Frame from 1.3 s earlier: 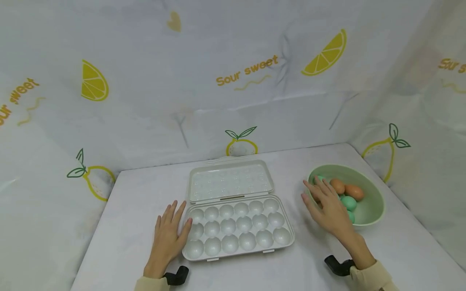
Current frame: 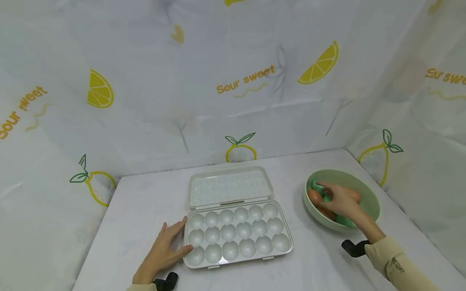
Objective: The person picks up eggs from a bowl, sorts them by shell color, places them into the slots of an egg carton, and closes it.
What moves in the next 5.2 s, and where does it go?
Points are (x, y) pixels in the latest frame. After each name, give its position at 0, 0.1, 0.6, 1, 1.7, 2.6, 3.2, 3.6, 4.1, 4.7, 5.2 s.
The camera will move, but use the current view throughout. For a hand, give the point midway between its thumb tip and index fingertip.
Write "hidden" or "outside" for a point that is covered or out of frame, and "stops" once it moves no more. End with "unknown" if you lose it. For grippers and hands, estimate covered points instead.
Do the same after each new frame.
brown egg: (315, 197) (315, 197) (314, 195) (315, 195) (286, 181) (199, 213) (197, 220) stops
right hand: (323, 195) (320, 197) (317, 196) (317, 195) (289, 181) (199, 215) (198, 222) (197, 223) (197, 223) (198, 220) (227, 199)

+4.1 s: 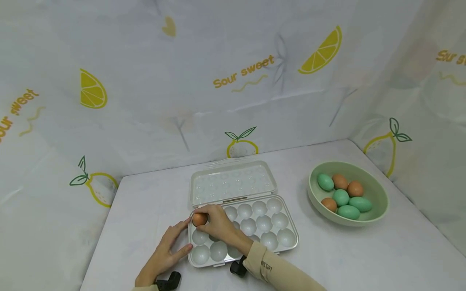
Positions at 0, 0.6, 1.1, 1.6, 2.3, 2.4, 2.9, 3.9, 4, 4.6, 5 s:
brown egg: (328, 205) (328, 205) (328, 205) (328, 205) (328, 205) (328, 205) (328, 203) (326, 187) (326, 183) (314, 176) (295, 176)
right hand: (199, 222) (200, 219) (229, 198) (302, 175) (336, 199) (336, 201) (331, 205) (330, 187) (330, 183) (320, 175) (300, 175)

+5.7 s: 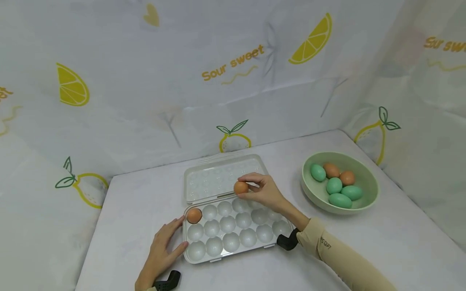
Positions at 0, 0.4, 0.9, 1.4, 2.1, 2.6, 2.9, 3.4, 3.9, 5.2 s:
brown egg: (241, 188) (215, 203) (208, 211) stops
right hand: (244, 190) (218, 204) (208, 212) (209, 213) (209, 213) (211, 210) (216, 204) (253, 176) (306, 155) (335, 165)

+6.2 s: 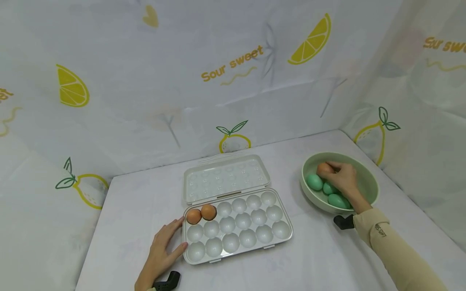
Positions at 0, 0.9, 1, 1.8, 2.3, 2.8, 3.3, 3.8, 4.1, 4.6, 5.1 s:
brown egg: (325, 170) (321, 164) (320, 163) (302, 160) (267, 167) (235, 186) (226, 201) (224, 208) stops
right hand: (330, 167) (325, 161) (324, 161) (307, 159) (272, 167) (238, 187) (228, 203) (227, 210) (226, 209) (226, 209) (227, 206)

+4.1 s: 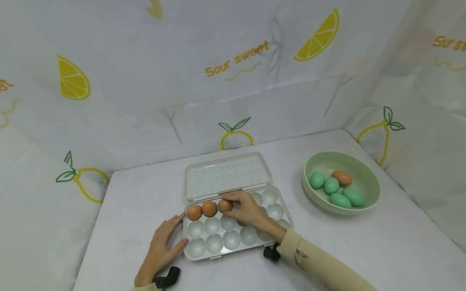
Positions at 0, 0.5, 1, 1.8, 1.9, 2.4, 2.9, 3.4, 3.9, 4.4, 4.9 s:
right hand: (227, 207) (228, 207) (228, 203) (265, 176) (273, 173) (311, 164) (331, 165) (347, 169) (345, 170) stops

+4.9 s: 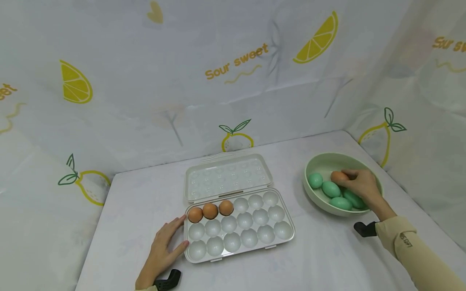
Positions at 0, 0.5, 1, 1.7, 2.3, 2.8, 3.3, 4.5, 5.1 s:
brown egg: (339, 178) (340, 176) (342, 169) (331, 166) (291, 167) (257, 181) (241, 195) (241, 204) (241, 204)
right hand: (346, 174) (347, 172) (346, 166) (337, 165) (296, 167) (262, 182) (246, 196) (243, 205) (244, 205)

